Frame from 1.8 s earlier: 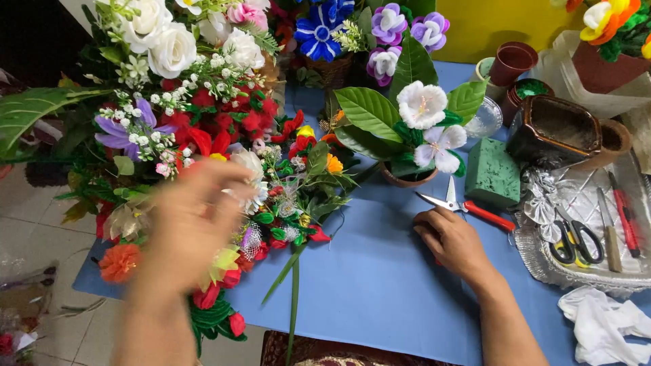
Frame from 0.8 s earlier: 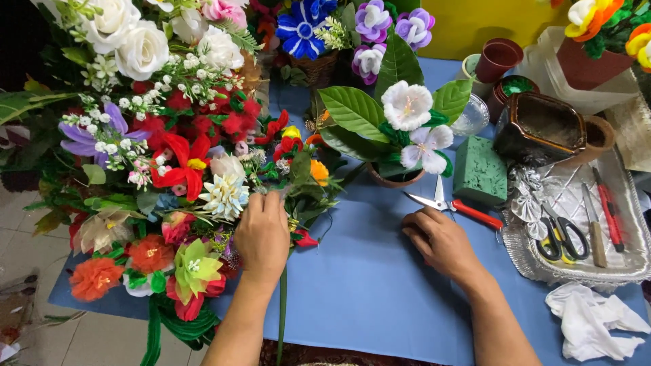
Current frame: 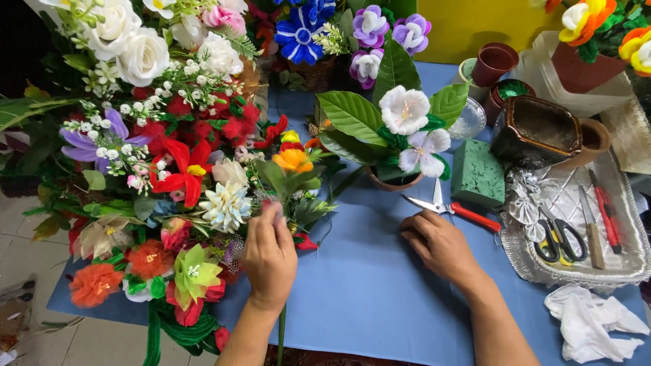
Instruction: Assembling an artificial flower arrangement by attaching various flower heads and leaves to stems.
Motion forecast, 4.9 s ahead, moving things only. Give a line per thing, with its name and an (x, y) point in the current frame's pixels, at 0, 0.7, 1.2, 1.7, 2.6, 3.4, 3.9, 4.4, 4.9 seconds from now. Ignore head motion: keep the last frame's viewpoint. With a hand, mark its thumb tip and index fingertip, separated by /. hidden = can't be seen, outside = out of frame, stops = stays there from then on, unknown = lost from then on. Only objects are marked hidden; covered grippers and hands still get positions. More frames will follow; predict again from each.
orange pipe-cleaner flower: (312, 143) (312, 143) (312, 143) (312, 143) (302, 148) (273, 106) (361, 190) (377, 191) (370, 213)
small yellow-orange flower with green leaves: (292, 162) (302, 194) (315, 212) (311, 198) hidden (324, 199) stops
left hand: (279, 217)/(277, 205) (295, 250)/(300, 240) (313, 266)/(316, 256) (317, 248)/(308, 250) (337, 183)/(332, 181) (313, 145)/(325, 136) (391, 231)/(406, 217) (411, 247)/(419, 238) (405, 234)/(398, 221)
right hand: (406, 234)/(404, 229) (405, 234)/(403, 228) (404, 234)/(402, 229) (405, 234)/(403, 229) (406, 233)/(403, 225) (406, 232)/(404, 225) (427, 222)/(409, 222) (419, 238)/(413, 244) (414, 238)/(403, 248)

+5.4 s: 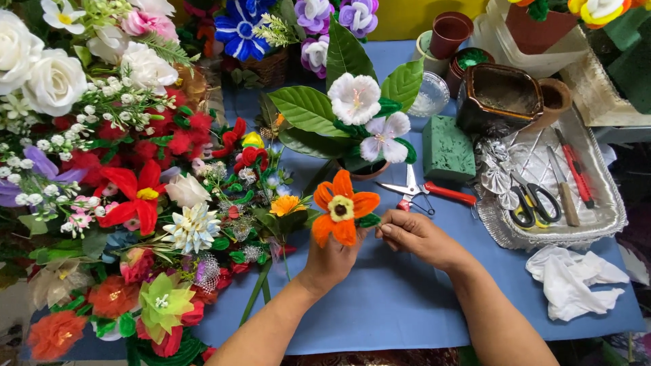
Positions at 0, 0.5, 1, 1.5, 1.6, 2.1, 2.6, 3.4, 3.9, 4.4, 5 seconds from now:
orange pipe-cleaner flower: (341, 208) (303, 187) (307, 179) (310, 186) (312, 195) (344, 217) (358, 208) (354, 200) (322, 193) (315, 192) (323, 202)
left hand: (370, 219)/(363, 225) (350, 209)/(351, 208) (354, 209)/(354, 210) (360, 214)/(359, 213) (363, 217)/(361, 213) (369, 219)/(366, 214) (366, 223)/(365, 224) (356, 222)/(361, 206) (357, 218)/(359, 205) (353, 203)/(354, 204) (357, 213)/(355, 206)
right hand: (383, 227)/(375, 237) (396, 222)/(378, 226) (384, 241)/(378, 232) (392, 224)/(387, 225) (394, 214)/(388, 218) (384, 214)/(388, 219) (379, 220)/(382, 218) (367, 228)/(373, 227) (365, 226)/(361, 216) (359, 217)/(365, 219) (366, 221)/(372, 228)

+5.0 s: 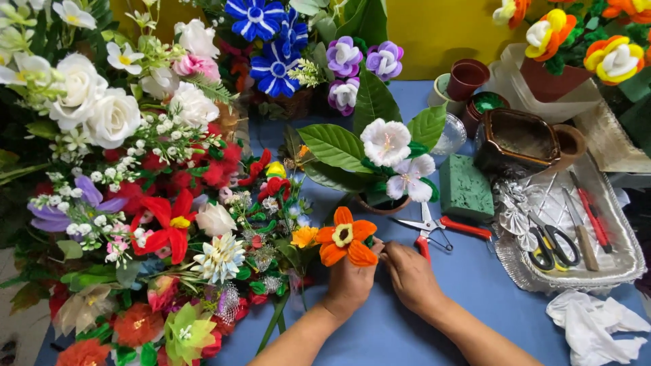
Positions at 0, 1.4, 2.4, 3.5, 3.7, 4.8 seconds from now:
orange pipe-cleaner flower: (344, 235) (346, 224) (327, 227) (309, 176) (322, 184) (341, 196)
left hand: (379, 248)/(377, 241) (388, 243)/(381, 237) (367, 235)/(365, 229) (349, 178)/(337, 167) (357, 188)/(352, 181) (375, 197)/(363, 192)
right hand: (385, 256)/(390, 263) (379, 249)/(377, 260) (393, 241)/(392, 227) (399, 240)/(410, 222) (399, 238)/(409, 223) (404, 209)/(418, 192)

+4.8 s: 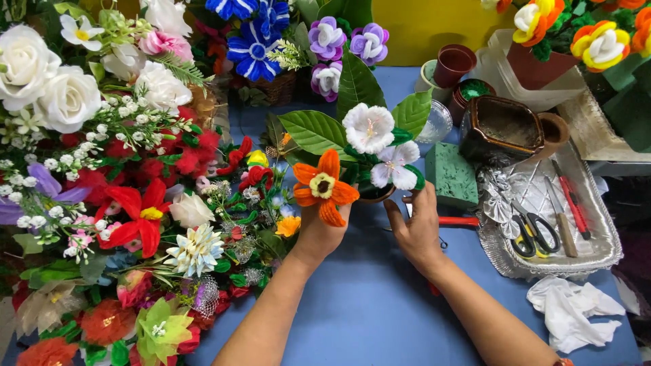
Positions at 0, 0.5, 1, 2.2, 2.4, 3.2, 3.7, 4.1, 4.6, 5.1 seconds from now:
orange pipe-cleaner flower: (322, 186) (324, 185) (331, 203) (335, 187) (341, 190) (348, 182) stops
left hand: (357, 187)/(346, 181) (356, 185)/(345, 177) (366, 188)/(357, 173) (354, 188)/(347, 200) (357, 193)/(349, 199) (363, 187)/(359, 174) (366, 186)/(356, 175) (372, 187)/(350, 175) (366, 184)/(352, 177) (365, 183)/(354, 181)

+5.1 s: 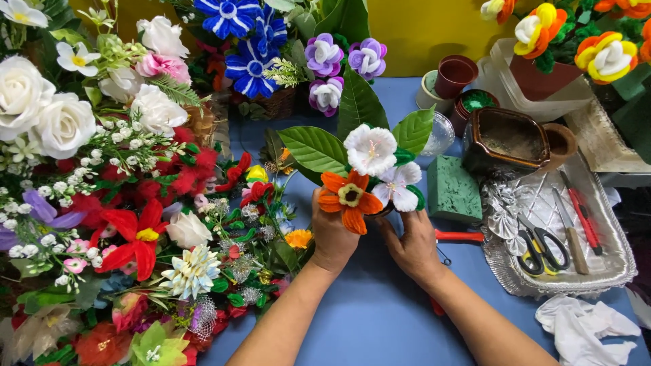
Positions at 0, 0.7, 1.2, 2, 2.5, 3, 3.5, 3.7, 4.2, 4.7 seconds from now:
left hand: (364, 199)/(352, 197) (362, 201)/(353, 200) (360, 199)/(361, 204) (358, 211)/(344, 191) (310, 211)/(317, 184) (328, 201)/(325, 193) (325, 205)/(329, 188) (325, 206)/(331, 188) (325, 208)/(325, 183) (322, 204)/(327, 176)
right hand: (379, 219)/(391, 195) (377, 218)/(391, 199) (381, 220)/(392, 210) (380, 218)/(394, 198) (389, 231)/(397, 234) (373, 213)/(371, 213) (369, 216)/(369, 221) (371, 215)/(370, 223) (370, 215)/(370, 223) (350, 227)/(350, 195)

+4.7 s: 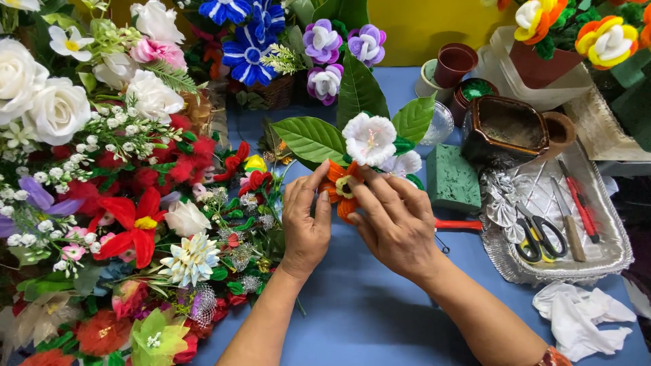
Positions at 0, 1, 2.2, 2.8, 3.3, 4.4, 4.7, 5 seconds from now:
left hand: (322, 190)/(327, 162) (320, 192)/(301, 154) (320, 187)/(320, 178) (320, 187)/(324, 178) (357, 216)/(359, 212) (356, 218)/(364, 211) (364, 234)/(364, 215) (356, 216)/(352, 206)
right hand: (351, 212)/(350, 179) (347, 211)/(354, 173) (348, 212)/(352, 211) (346, 213)/(351, 212) (351, 208)/(358, 204) (413, 190)/(411, 181) (455, 153)/(448, 143) (418, 172)/(408, 159)

